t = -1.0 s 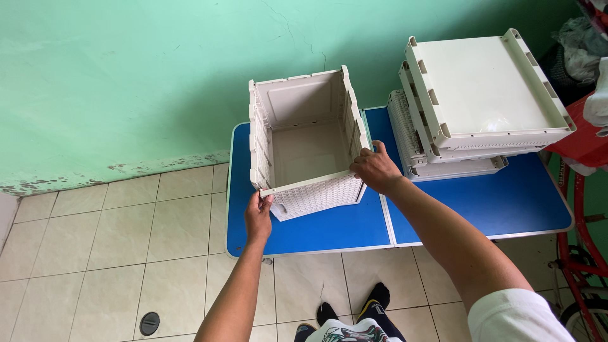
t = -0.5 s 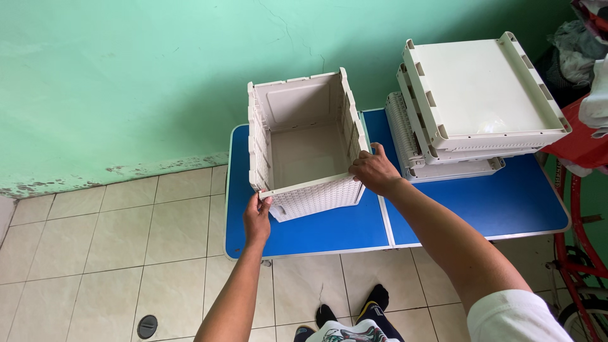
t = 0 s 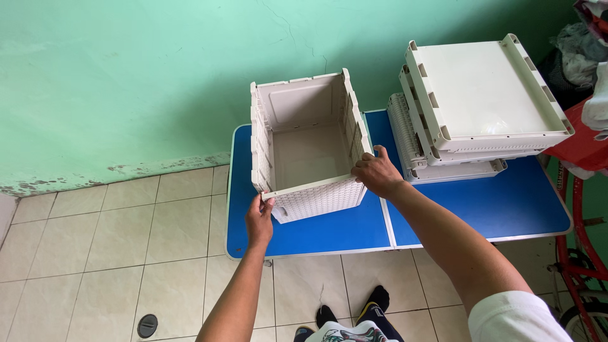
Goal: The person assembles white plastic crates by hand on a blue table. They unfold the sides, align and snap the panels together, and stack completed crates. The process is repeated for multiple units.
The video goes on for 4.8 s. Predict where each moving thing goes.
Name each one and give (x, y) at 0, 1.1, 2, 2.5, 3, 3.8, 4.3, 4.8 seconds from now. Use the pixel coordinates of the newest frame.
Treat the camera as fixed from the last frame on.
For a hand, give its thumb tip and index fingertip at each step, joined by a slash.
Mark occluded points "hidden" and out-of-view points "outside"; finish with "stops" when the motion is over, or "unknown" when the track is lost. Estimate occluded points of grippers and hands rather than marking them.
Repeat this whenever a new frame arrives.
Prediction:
white plastic crate with woven-pattern door panel: (310, 160) (311, 161) (312, 162) (313, 176) (309, 184) (312, 186) (315, 189) (314, 183)
left hand: (273, 197)/(267, 192) (275, 199)/(267, 194) (310, 194)/(330, 176) (328, 178)/(328, 162) (326, 175)/(324, 161) (336, 176)/(336, 164) (338, 179)/(334, 169) (344, 164)/(350, 153)
right hand: (358, 180)/(356, 175) (359, 178)/(357, 175) (374, 199)/(377, 192) (359, 200)/(361, 198) (353, 199)/(355, 197) stops

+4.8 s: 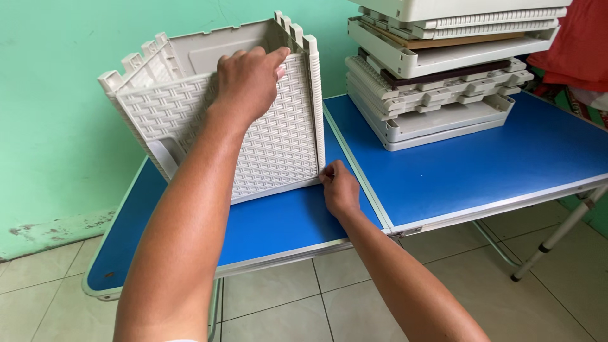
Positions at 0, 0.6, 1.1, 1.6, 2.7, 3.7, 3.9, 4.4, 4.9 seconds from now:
white plastic crate with woven-pattern door panel: (247, 131) (245, 129) (251, 132) (232, 126) (256, 119) (250, 123) (248, 122) (249, 120) (250, 114)
left hand: (282, 70)/(288, 51) (282, 72)/(289, 54) (286, 76)/(291, 50) (232, 147)/(189, 128) (202, 195)/(184, 171) (201, 192)/(185, 168) stops
right hand: (322, 175)/(327, 174) (322, 175)/(324, 167) (323, 172)/(325, 164) (316, 175)/(323, 170) (317, 174)/(329, 173) (216, 133)/(190, 46) (217, 138)/(198, 59) (219, 135)/(207, 60) (203, 102)/(206, 51)

